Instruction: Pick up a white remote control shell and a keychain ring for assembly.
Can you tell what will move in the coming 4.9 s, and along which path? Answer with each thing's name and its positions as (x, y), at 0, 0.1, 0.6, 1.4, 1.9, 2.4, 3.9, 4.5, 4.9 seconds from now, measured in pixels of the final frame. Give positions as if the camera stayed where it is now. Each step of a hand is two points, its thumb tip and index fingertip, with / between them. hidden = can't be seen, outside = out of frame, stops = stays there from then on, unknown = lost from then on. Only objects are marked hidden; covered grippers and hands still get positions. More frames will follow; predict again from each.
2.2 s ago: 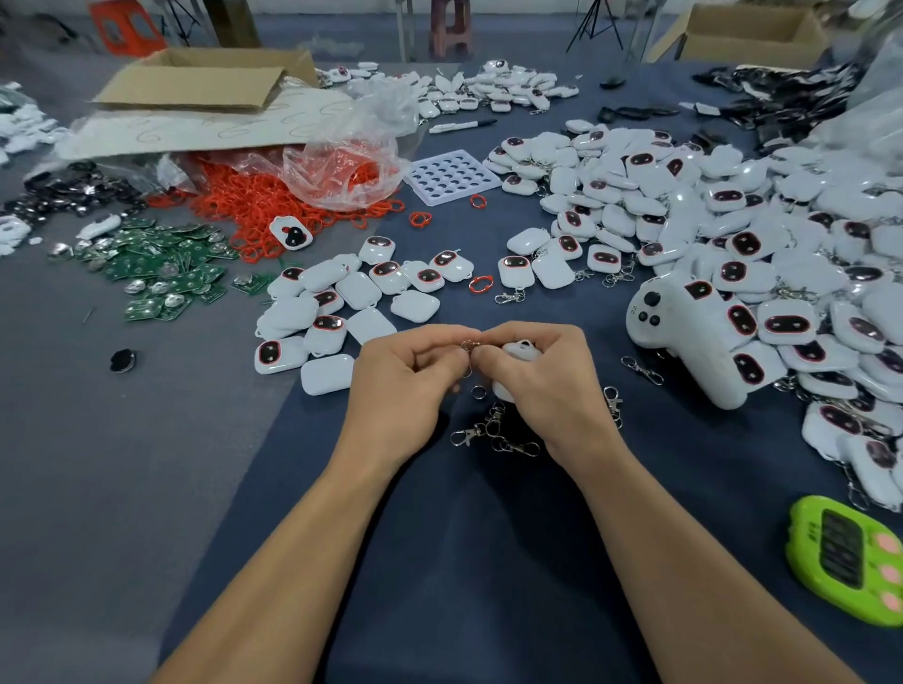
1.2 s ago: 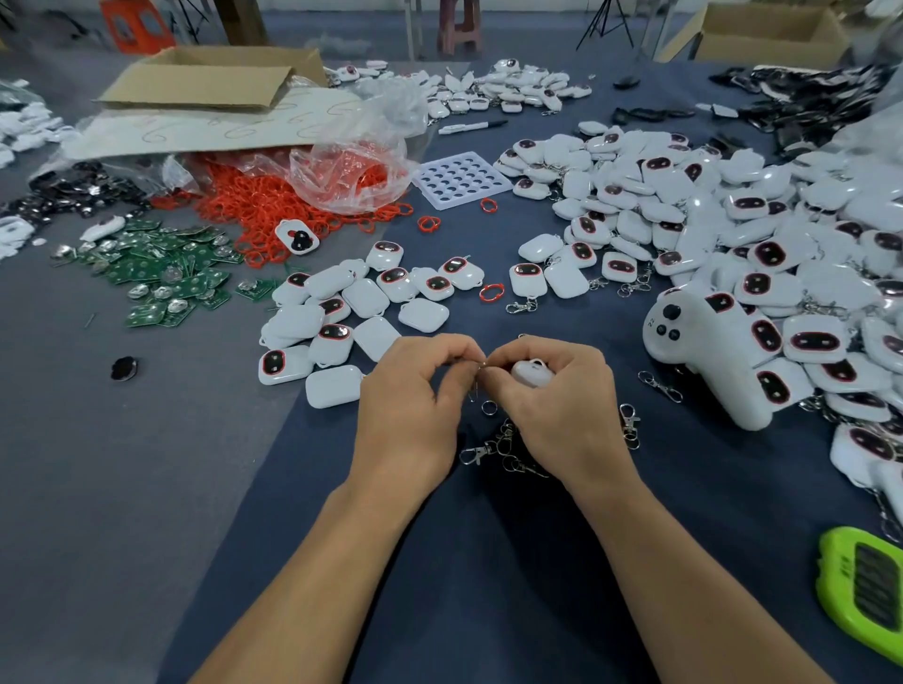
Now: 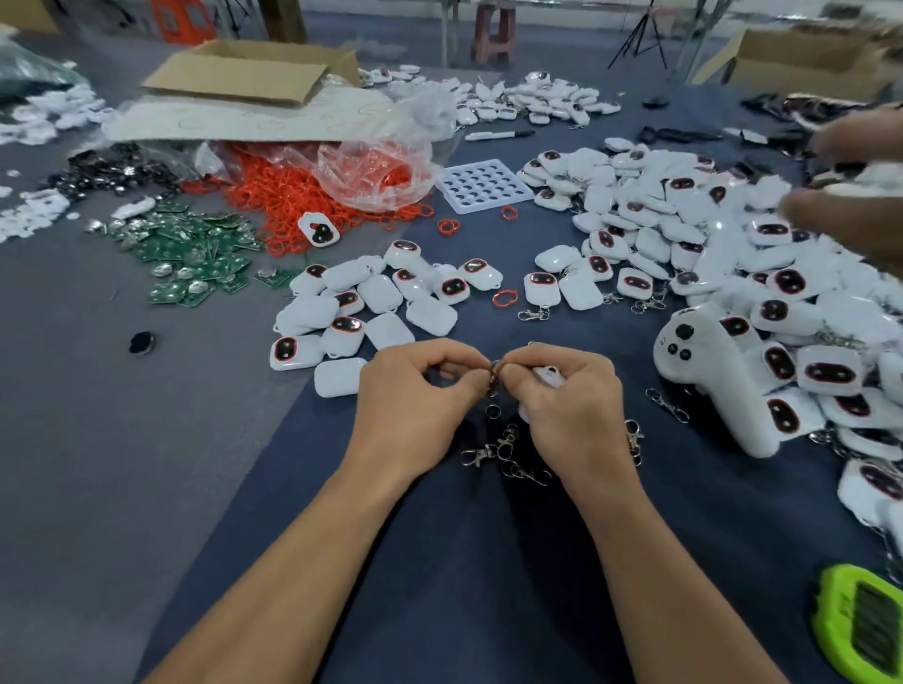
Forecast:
white remote control shell: (545, 381) (544, 382) (543, 384) (558, 373) (556, 342) (524, 341) (534, 348) (536, 348) (530, 354)
metal keychain ring with clasp: (494, 375) (493, 377) (498, 388) (481, 364) (472, 353) (474, 356) (495, 364) (504, 368) (497, 355)
left hand: (482, 378)/(494, 372) (482, 378)/(495, 369) (488, 390)/(502, 384) (466, 345)/(459, 353) (483, 361)/(477, 362) (484, 369)/(486, 371) (515, 354)/(507, 359) (502, 350)/(522, 348) (490, 350)/(475, 375)
right hand: (503, 370)/(492, 363) (500, 370)/(491, 363) (504, 374)/(493, 370) (535, 386)/(532, 365) (533, 344)/(545, 325) (523, 345)/(516, 330) (535, 355)/(538, 330) (535, 354)/(535, 331) (529, 356)/(531, 338)

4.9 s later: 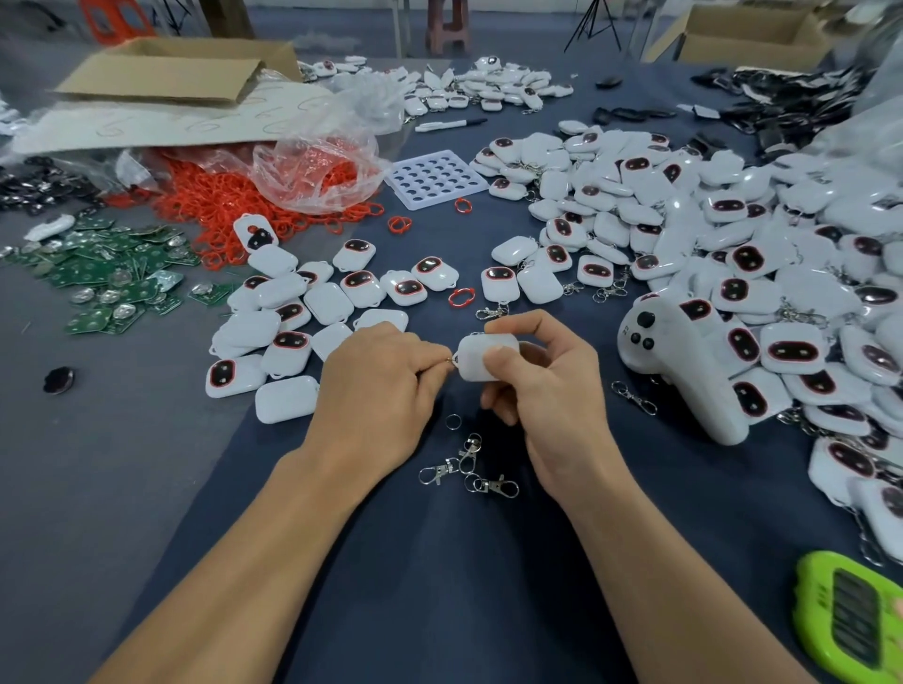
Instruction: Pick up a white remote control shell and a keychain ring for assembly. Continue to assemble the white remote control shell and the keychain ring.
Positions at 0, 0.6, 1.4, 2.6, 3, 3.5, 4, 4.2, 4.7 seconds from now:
white remote control shell: (487, 357) (500, 346) (494, 345) (499, 345) (488, 354) (762, 231) hidden hidden hidden
white remote control shell: (332, 341) (332, 341) (332, 341) (332, 341) (332, 341) (362, 331) (390, 322) (402, 318) (496, 349)
metal keychain ring with clasp: (453, 361) (470, 350) (464, 357) (467, 346) (455, 353) hidden hidden hidden hidden
left hand: (444, 356)/(431, 383) (466, 349)/(485, 348) (451, 343)/(457, 353) (471, 354)/(478, 367) (447, 355)/(444, 387) (376, 344)/(375, 326) (342, 313)/(352, 290) (377, 311)/(391, 279) (452, 362)/(459, 349)
right hand: (487, 359)/(487, 340) (499, 350)/(496, 328) (494, 350)/(493, 328) (504, 344)/(494, 327) (479, 356)/(480, 337) (687, 272)/(655, 226) (501, 352)/(492, 329) (494, 342)/(475, 331) (487, 355)/(476, 342)

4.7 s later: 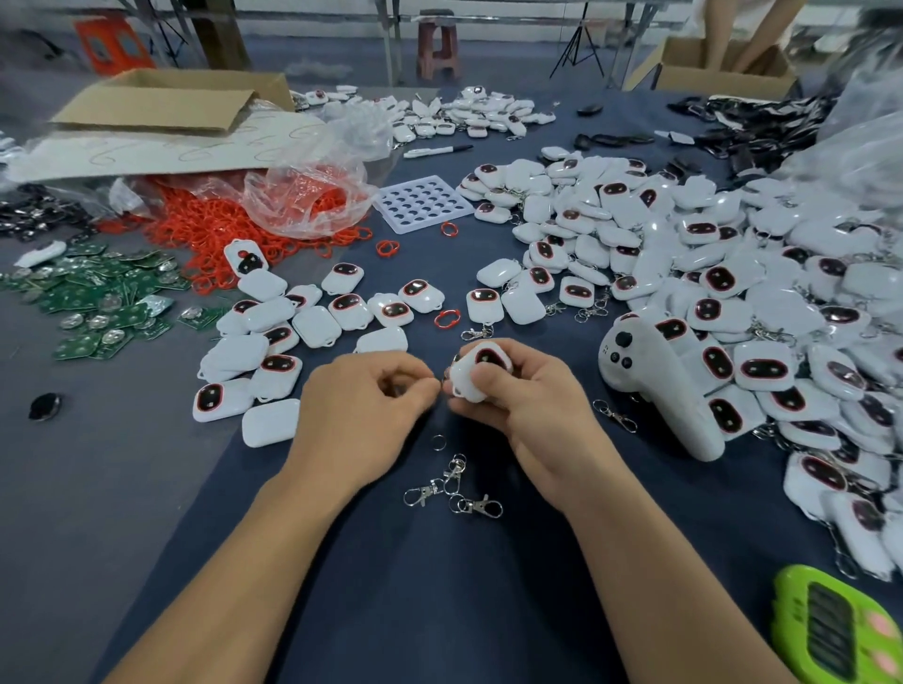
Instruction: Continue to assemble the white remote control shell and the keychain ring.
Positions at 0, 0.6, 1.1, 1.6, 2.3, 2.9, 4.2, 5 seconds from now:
white remote control shell: (480, 369) (516, 391) (515, 397) (496, 394) (493, 393) (512, 387) (509, 374) (475, 386)
metal keychain ring with clasp: (454, 472) (453, 442) (452, 419) (440, 379) (447, 379) (458, 384) (438, 395) hidden
left hand: (437, 382)/(443, 370) (475, 477)/(481, 456) (441, 392)/(442, 383) (434, 376)/(438, 353) (438, 375)/(446, 365) (451, 390)/(462, 373) (434, 401)/(432, 408) (433, 409)/(434, 414)
right hand: (471, 375)/(460, 363) (494, 391)/(483, 355) (487, 373)/(484, 362) (444, 387)/(436, 385) (452, 391)/(448, 376) (463, 386)/(456, 383) (487, 374)/(508, 361) (477, 369)/(472, 373)

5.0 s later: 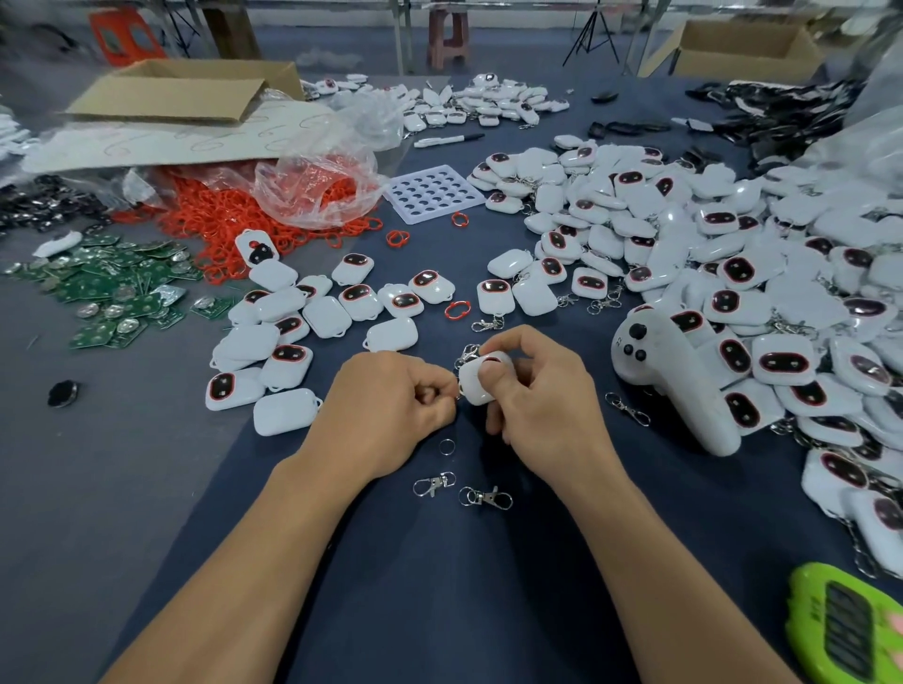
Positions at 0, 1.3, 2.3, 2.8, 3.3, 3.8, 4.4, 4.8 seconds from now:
white remote control shell: (485, 377) (478, 391) (495, 386) (487, 391) (501, 371) (493, 376) (498, 362) (491, 369)
left hand: (443, 400)/(444, 405) (457, 399)/(463, 392) (458, 393)/(475, 367) (451, 395)/(460, 408) (474, 373)/(483, 377) (459, 394)/(456, 408) (472, 371)/(478, 381) (453, 381)/(445, 412)
right hand: (487, 360)/(482, 364) (471, 380)/(472, 386) (498, 373)/(491, 372) (492, 374)/(488, 374) (501, 361)/(486, 359) (496, 368)/(489, 364) (501, 353)/(487, 343) (493, 365)/(482, 348)

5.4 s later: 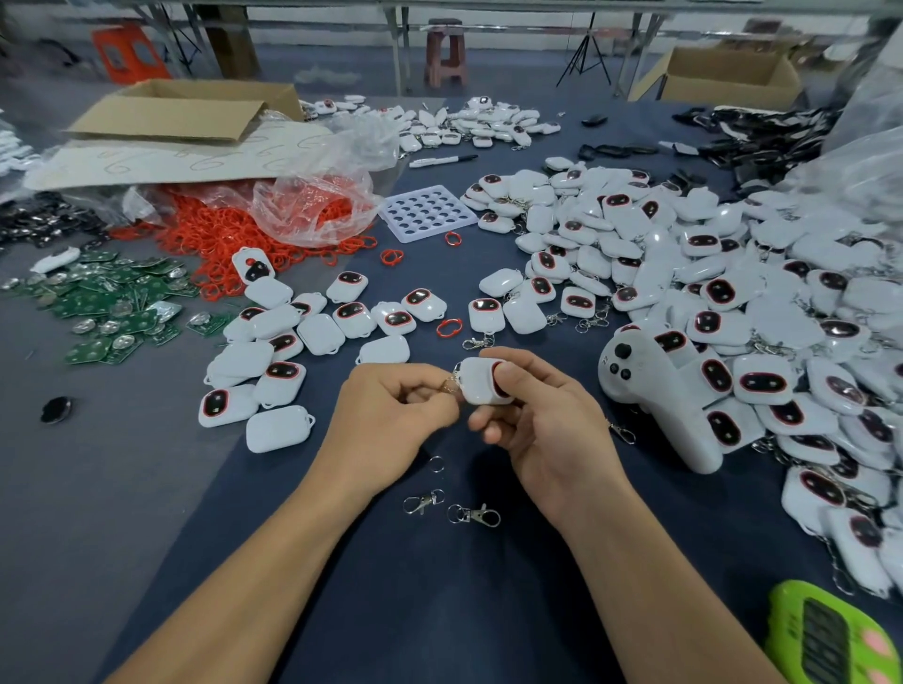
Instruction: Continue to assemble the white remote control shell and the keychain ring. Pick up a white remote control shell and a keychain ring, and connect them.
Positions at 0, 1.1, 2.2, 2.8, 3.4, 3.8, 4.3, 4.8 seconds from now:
white remote control shell: (485, 381) (494, 378) (478, 395) (656, 266) hidden hidden hidden hidden
white remote control shell: (384, 353) (384, 353) (384, 353) (399, 358) (473, 395) (534, 379) (510, 399) (512, 403)
metal keychain ring with clasp: (457, 378) (465, 383) (448, 403) hidden hidden hidden hidden hidden
metal keychain ring with clasp: (474, 516) (474, 516) (474, 516) (474, 516) (474, 516) (474, 516) (461, 416) (463, 409)
left hand: (450, 409)/(467, 399) (465, 396)/(472, 408) (448, 405)/(430, 431) (393, 376)/(389, 342) (446, 377)/(453, 374) (473, 539)/(493, 490) (457, 412)/(462, 414) (445, 411)/(462, 393)
right hand: (490, 372)/(477, 362) (500, 365)/(486, 360) (483, 383)/(474, 376) (609, 345)/(591, 281) (450, 402)/(453, 377) (519, 386)/(522, 365) (467, 409)/(469, 395) (481, 411)/(473, 409)

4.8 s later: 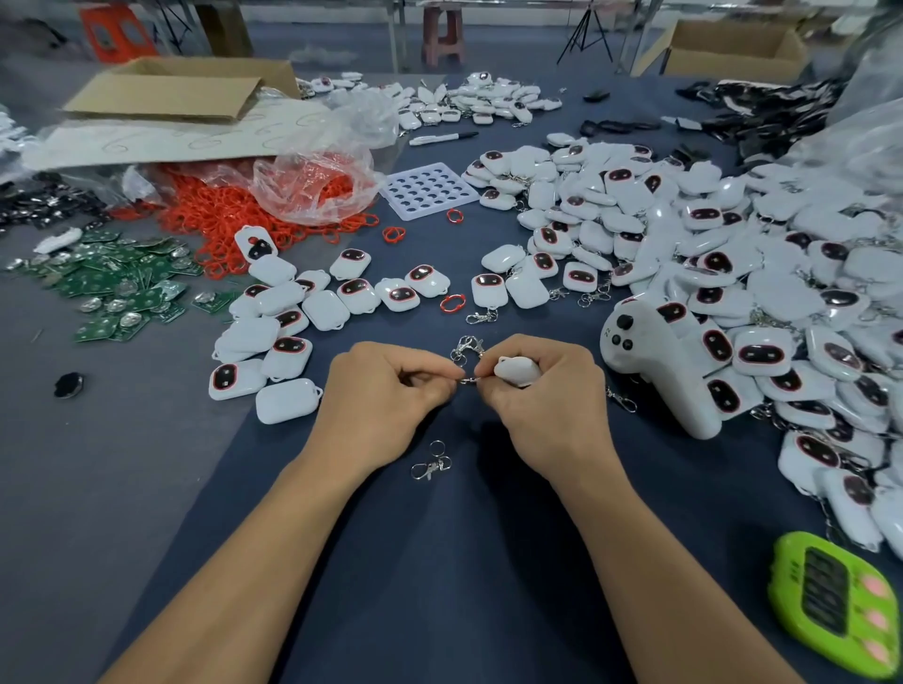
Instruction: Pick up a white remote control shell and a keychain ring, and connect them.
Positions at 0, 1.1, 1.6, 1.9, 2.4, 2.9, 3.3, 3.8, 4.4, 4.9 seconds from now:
white remote control shell: (516, 371) (501, 377) (506, 376) (507, 372) (518, 369) (510, 378) (512, 373) (498, 360) (486, 379) (487, 391)
metal keychain ring with clasp: (468, 379) (452, 367) (432, 392) (454, 372) (471, 378) (468, 391) (459, 379) (452, 388) hidden hidden
left hand: (450, 382)/(467, 364) (449, 357)/(457, 316) (431, 361)/(452, 338) (443, 357)/(456, 329) (457, 372)/(476, 354) (454, 393)/(469, 394) (445, 395)/(457, 399) (442, 395)/(429, 401) (452, 401)/(443, 407) (452, 402)/(443, 411)
right hand: (486, 382)/(478, 379) (463, 376)/(450, 365) (470, 383)/(467, 383) (460, 372)/(460, 373) (476, 368)/(465, 360) (474, 380)/(461, 375) (463, 372)/(458, 368) (494, 378)/(475, 354) (481, 379)/(475, 365) (482, 385)/(476, 378)

